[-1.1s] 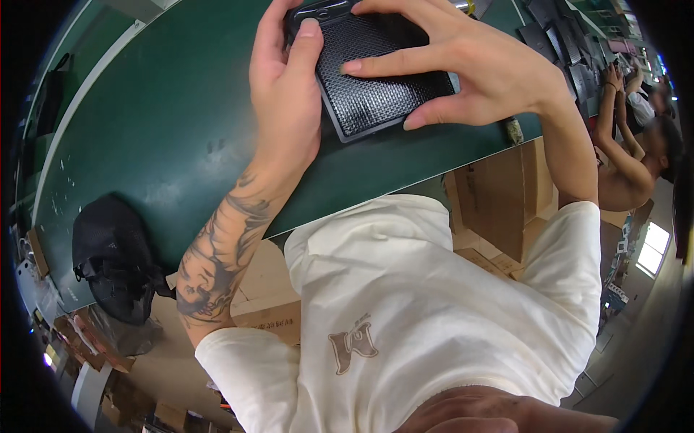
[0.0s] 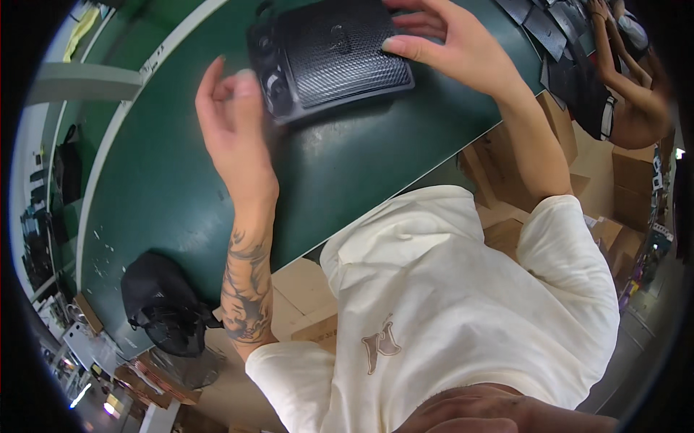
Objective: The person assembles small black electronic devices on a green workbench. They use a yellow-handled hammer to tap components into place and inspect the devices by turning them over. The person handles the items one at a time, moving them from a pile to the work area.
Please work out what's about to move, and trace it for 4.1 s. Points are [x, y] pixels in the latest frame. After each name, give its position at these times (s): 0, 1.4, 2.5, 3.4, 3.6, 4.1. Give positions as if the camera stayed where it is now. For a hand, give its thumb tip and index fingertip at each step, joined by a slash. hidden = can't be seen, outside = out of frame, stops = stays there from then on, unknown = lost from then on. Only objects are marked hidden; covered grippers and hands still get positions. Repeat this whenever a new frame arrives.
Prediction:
black electronic device with mesh front: [331, 60] [305, 60] [290, 92] [263, 98] [266, 98] [278, 102]
black and yellow hammer: [465, 47] [465, 47] [465, 47] [438, 69] [448, 60] [395, 90]
left hand: [254, 78]/[224, 66] [289, 75]/[214, 38] [216, 78]/[198, 68] [209, 73]/[204, 63] [210, 70]/[206, 61] [213, 68]/[209, 59]
right hand: [382, 55]/outside [347, 61]/[337, 2] [323, 77]/[313, 10] [411, 52]/[351, 18] [429, 48]/[368, 7] [421, 107]/[353, 54]

